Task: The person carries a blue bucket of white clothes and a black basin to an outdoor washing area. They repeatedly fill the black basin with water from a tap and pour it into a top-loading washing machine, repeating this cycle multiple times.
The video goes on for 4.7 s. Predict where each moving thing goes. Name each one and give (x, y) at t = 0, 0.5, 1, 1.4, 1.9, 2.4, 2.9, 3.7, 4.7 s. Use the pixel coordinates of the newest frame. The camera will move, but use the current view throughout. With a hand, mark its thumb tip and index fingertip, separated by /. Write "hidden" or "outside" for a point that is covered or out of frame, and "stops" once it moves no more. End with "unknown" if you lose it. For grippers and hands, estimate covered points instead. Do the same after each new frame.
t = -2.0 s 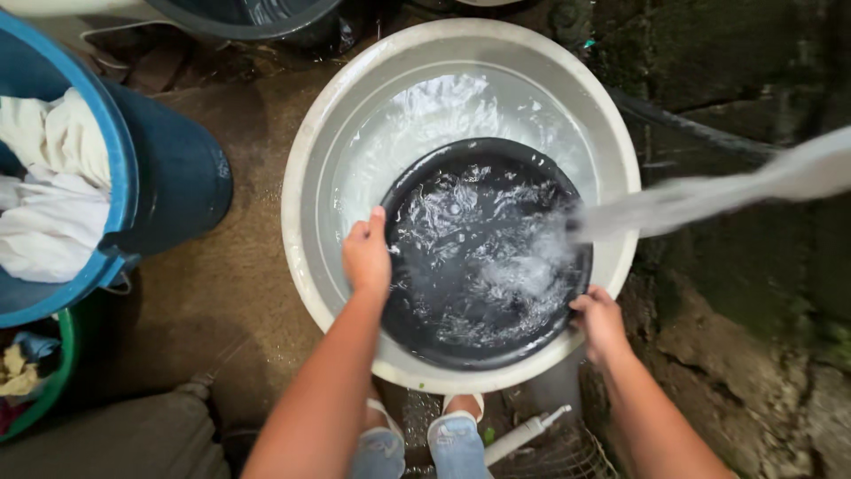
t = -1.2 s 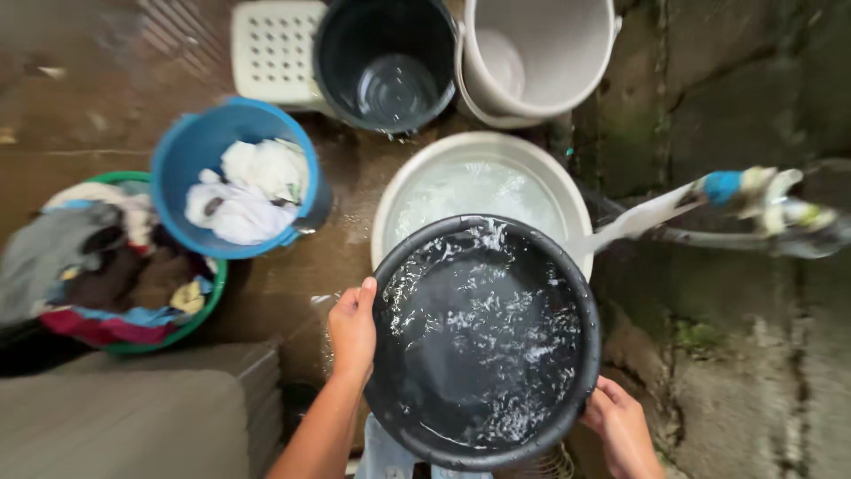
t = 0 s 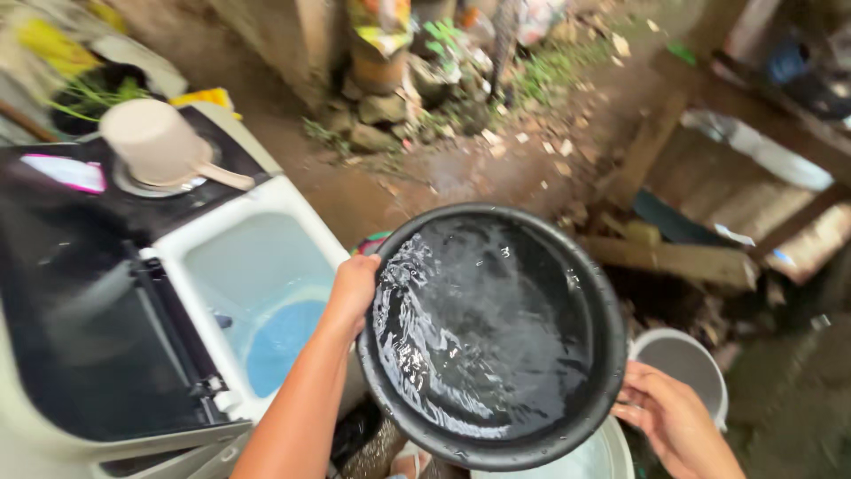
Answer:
black plastic basin: (489, 335) (368, 310) (348, 279) (342, 250) (334, 239) (327, 234) (305, 234) (244, 254) (314, 209)
left hand: (376, 258)/(387, 268) (249, 272)/(262, 277) (235, 259)/(247, 265) (237, 231)/(245, 241) (233, 233)/(240, 240) (236, 241)/(241, 249) (236, 260)/(243, 264) (165, 294)/(210, 288) (181, 247)/(219, 223)
right hand: (636, 375)/(610, 367) (485, 302)/(474, 308) (445, 271)/(438, 277) (425, 254)/(421, 249) (405, 239)/(405, 224) (387, 227)/(387, 210) (336, 227)/(336, 204) (250, 281)/(240, 246) (411, 278)/(414, 252)

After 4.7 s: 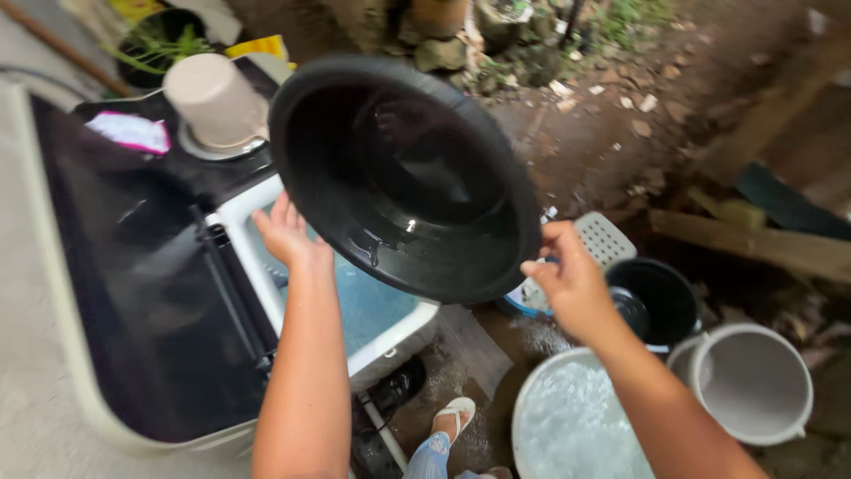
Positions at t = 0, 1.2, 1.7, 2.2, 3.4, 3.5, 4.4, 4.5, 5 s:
black plastic basin: (406, 180) (715, 360) (702, 381) (649, 386) (647, 408) (649, 411) (643, 425) stops
left hand: (257, 217)/(291, 189) (696, 311)/(665, 305) (692, 339)/(666, 336) (658, 387)/(642, 382) (649, 416)/(639, 411) (645, 412)/(637, 409) (611, 378)/(610, 376) (608, 378)/(607, 375) (608, 377)/(602, 376)
right hand: (527, 268)/(533, 238) outside outside outside outside outside outside stops

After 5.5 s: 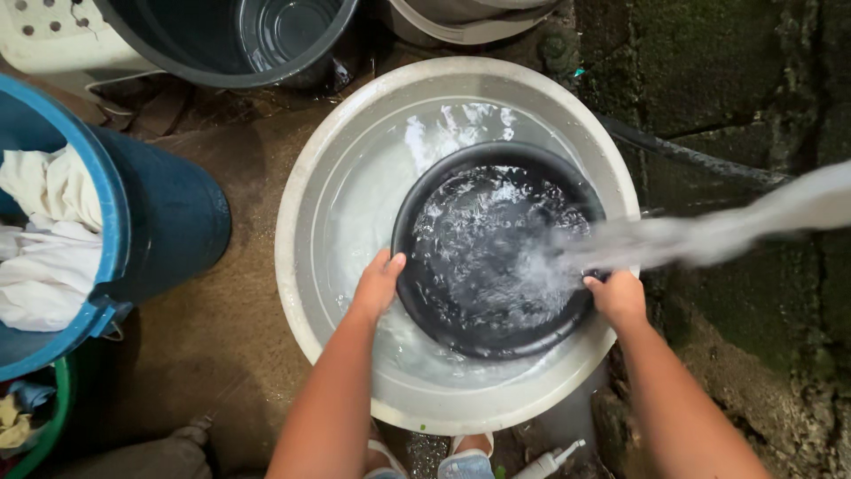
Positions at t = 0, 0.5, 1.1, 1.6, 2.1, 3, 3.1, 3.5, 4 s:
black plastic basin: (499, 249) (488, 268) (475, 268) (487, 248) (494, 245) (422, 436) outside hidden hidden
left hand: (402, 256)/(393, 249) (395, 267)/(379, 237) (386, 262)/(373, 233) (403, 221)/(391, 193) (400, 196)/(394, 208) (157, 464)/(201, 467) outside unknown
right hand: (588, 282)/(607, 268) (570, 300)/(596, 268) (556, 300)/(573, 281) (559, 297)/(566, 285) (572, 291)/(570, 286) (635, 429)/(625, 418) outside/(637, 464) unknown

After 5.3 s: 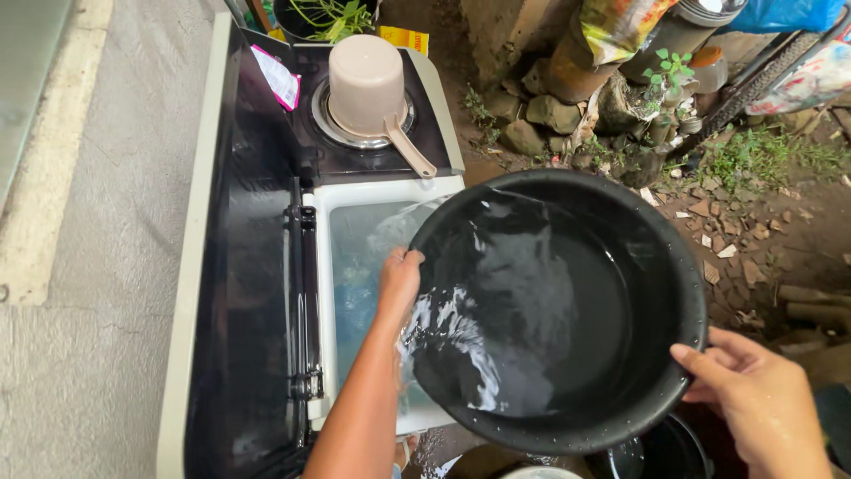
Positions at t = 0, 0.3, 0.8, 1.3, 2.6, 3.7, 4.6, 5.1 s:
black plastic basin: (552, 310) (555, 286) (524, 266) (476, 249) (748, 365) outside outside outside
left hand: (418, 255)/(420, 254) (420, 241)/(422, 242) (418, 244)/(425, 246) (410, 249)/(411, 246) (578, 302)/(559, 251) outside outside outside
right hand: (682, 351)/(683, 338) (671, 323)/(679, 308) (612, 290)/(630, 266) (513, 318)/(540, 274) outside outside outside outside

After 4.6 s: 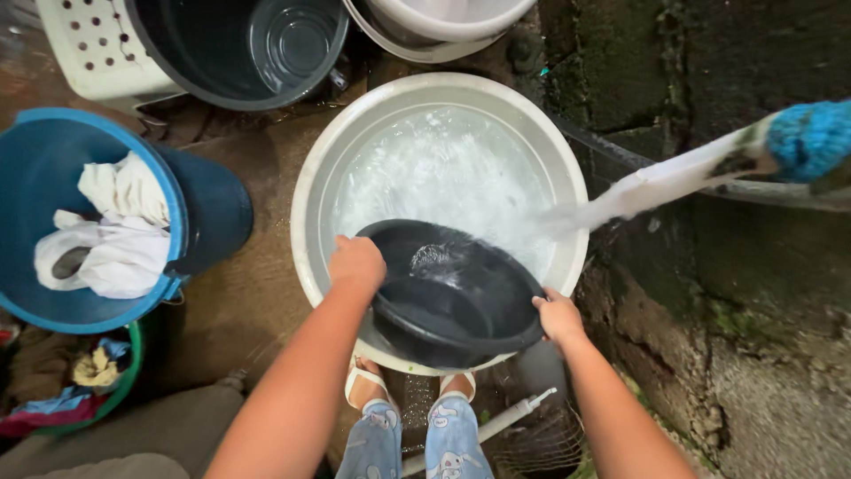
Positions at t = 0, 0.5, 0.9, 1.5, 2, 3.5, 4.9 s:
black plastic basin: (449, 293) (460, 259) (469, 233) (476, 212) (479, 209) (438, 204) (478, 208)
left hand: (367, 257)/(359, 250) (400, 212)/(387, 200) (420, 191)/(419, 161) (423, 189)/(423, 154) (401, 195)/(403, 165) (377, 240)/(347, 208) (413, 236)/(385, 204)
right hand: (535, 299)/(540, 288) (532, 291)/(539, 285) (520, 289)/(540, 279) (518, 279)/(530, 271) (524, 277)/(542, 268) (506, 243)/(524, 212) (535, 242)/(542, 221)

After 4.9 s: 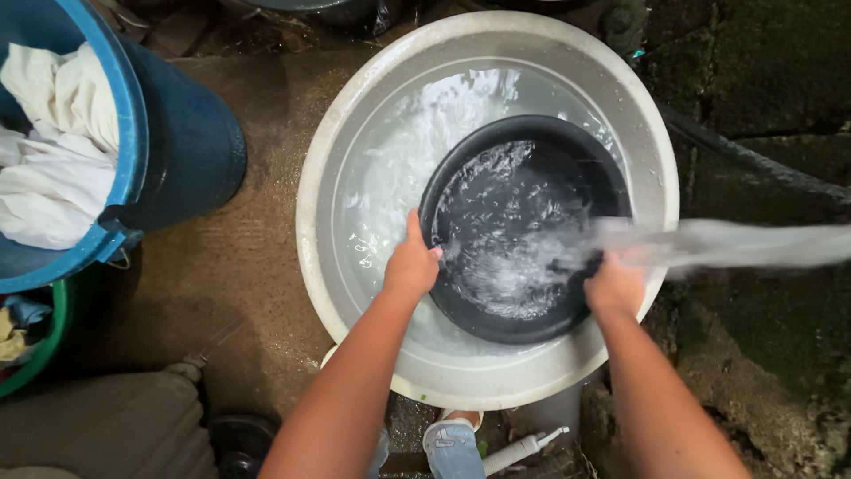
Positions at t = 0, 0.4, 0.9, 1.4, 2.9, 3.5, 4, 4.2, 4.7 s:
black plastic basin: (524, 229) (556, 236) (528, 229) (555, 227) (543, 230) (527, 234) (520, 240) (522, 242) (514, 248)
left hand: (438, 252)/(408, 207) (446, 253)/(426, 236) (432, 251)/(411, 236) (463, 237)/(465, 196) (479, 197)/(487, 159) (459, 195)/(436, 175) (448, 201)/(432, 192) stops
right hand: (587, 281)/(599, 255) (543, 271)/(564, 235) (579, 241)/(581, 240) (525, 288)/(523, 256) (542, 321)/(556, 301) (590, 290)/(616, 278) (591, 300)/(614, 280) (594, 302)/(615, 283) (583, 314)/(599, 302)

